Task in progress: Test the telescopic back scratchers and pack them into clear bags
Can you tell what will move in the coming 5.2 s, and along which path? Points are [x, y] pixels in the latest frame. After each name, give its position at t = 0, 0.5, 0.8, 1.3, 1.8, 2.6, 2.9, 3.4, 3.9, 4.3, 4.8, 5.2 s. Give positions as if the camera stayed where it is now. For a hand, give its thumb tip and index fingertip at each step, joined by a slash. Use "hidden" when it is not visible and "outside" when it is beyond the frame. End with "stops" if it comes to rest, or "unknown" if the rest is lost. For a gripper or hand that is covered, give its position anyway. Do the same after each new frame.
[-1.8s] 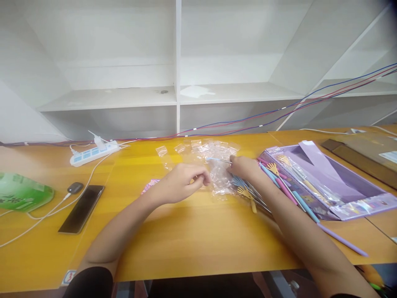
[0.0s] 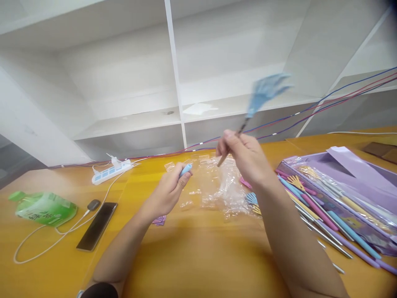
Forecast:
metal telescopic back scratcher with blue claw: [243, 126] [250, 138] [262, 140] [240, 156] [258, 155] [260, 150] [259, 153] [255, 151] [245, 149] [232, 143] [222, 155] [216, 157]
light blue handle grip: [185, 171] [196, 182] [193, 182] [193, 185] [193, 185] [198, 182] [199, 181] [194, 180] [188, 180] [184, 179] [173, 181] [173, 184]
left hand: [191, 172]/[190, 178] [205, 183]/[189, 192] [200, 182]/[186, 192] [200, 186]/[186, 194] [202, 185]/[185, 195] [201, 185]/[207, 179] [202, 185]/[207, 177] [201, 185]/[207, 177] [201, 185]/[204, 185] [195, 177]/[195, 180] [181, 176]/[186, 174] [168, 182]/[179, 184]
right hand: [221, 132]/[225, 152] [233, 130]/[233, 159] [242, 129]/[244, 160] [216, 150]/[223, 173] [231, 148]/[236, 173] [234, 143]/[238, 169] [234, 145]/[236, 170] [239, 138]/[235, 168] [232, 141]/[230, 166] [219, 138]/[221, 154] [254, 119]/[259, 118] [235, 133]/[228, 136]

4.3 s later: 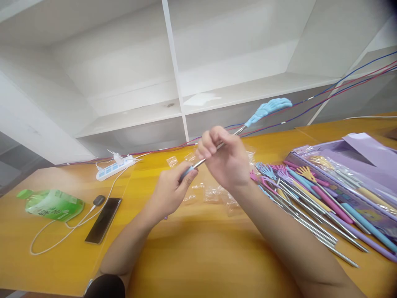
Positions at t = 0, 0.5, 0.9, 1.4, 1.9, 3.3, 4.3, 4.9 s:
metal telescopic back scratcher with blue claw: [236, 133] [225, 147] [218, 149] [218, 154] [211, 157] [204, 161] [193, 152] [198, 140]
light blue handle grip: [185, 174] [173, 176] [172, 180] [181, 184] [176, 183] [173, 176] hidden hidden
left hand: [196, 171]/[196, 174] [181, 171]/[187, 169] [167, 178]/[178, 179] [184, 181]/[193, 186] [175, 179]/[185, 186] [176, 170]/[178, 169] [174, 157]/[176, 156] [156, 151]/[160, 149]
right hand: [221, 128]/[224, 146] [261, 105]/[267, 103] [239, 123]/[232, 126] [231, 129]/[223, 133] [223, 136]/[215, 141] [211, 147]/[208, 156] [208, 148]/[205, 154] [229, 133]/[216, 138]

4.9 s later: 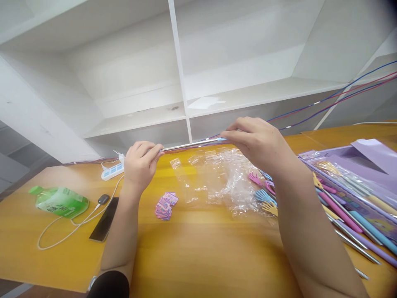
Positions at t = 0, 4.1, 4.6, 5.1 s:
metal telescopic back scratcher with blue claw: [202, 142] hidden [238, 122] [214, 130]
light blue handle grip: hidden [111, 148] [128, 148] [151, 149]
left hand: [160, 152]/[164, 150] [122, 150]/[118, 147] [140, 149]/[135, 147] [160, 149]/[157, 149]

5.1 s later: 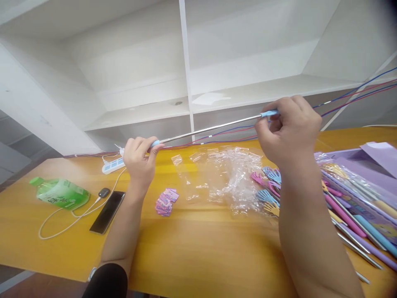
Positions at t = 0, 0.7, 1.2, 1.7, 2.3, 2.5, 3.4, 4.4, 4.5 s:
metal telescopic back scratcher with blue claw: [220, 126] [215, 133] [214, 135] [195, 151] [193, 150] [195, 151] [193, 144] [200, 137] [200, 138]
light blue handle grip: [153, 144] [165, 148] [165, 150] [175, 153] [171, 152] [172, 152] hidden hidden hidden
left hand: [163, 144]/[159, 144] [176, 148]/[172, 149] [176, 149]/[173, 150] [184, 155]/[179, 152] [179, 152]/[175, 151] [179, 153]/[176, 151] [161, 146]/[162, 143] [154, 143]/[155, 140] [149, 142]/[150, 140]
right hand: [265, 120]/[263, 118] [242, 129]/[239, 126] [238, 131]/[240, 128] [202, 153]/[202, 152] [206, 153]/[202, 151] [204, 154]/[202, 152] [225, 144]/[212, 142] [248, 135]/[228, 135] [250, 133]/[231, 133]

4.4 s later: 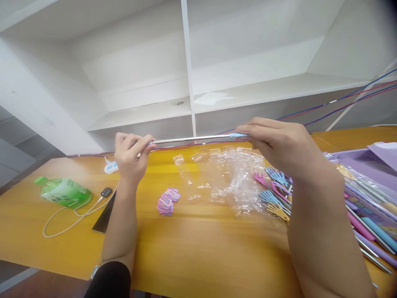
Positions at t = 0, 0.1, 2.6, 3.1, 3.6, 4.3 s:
metal telescopic back scratcher with blue claw: [202, 137] [202, 138] hidden [227, 132] [229, 130] [225, 137]
light blue handle grip: hidden hidden [105, 154] [147, 152] [149, 152] [172, 158]
left hand: [156, 143]/[157, 140] [151, 142]/[152, 140] [91, 147]/[103, 152] [135, 148]/[143, 155] [136, 147]/[144, 155] [163, 154]/[169, 162]

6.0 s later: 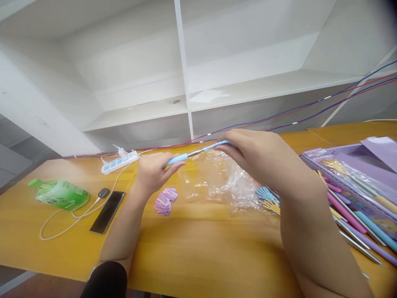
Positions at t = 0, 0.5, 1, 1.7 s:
metal telescopic back scratcher with blue claw: [206, 149] [205, 152] [202, 148] [213, 138]
light blue handle grip: [175, 160] [175, 161] [171, 152] [155, 149]
left hand: [183, 163]/[175, 164] [183, 164]/[175, 165] [173, 156]/[167, 155] [154, 153]/[150, 151]
right hand: [218, 146]/[225, 151] [215, 152]/[213, 149] [220, 148]/[214, 147] [252, 133]/[247, 133]

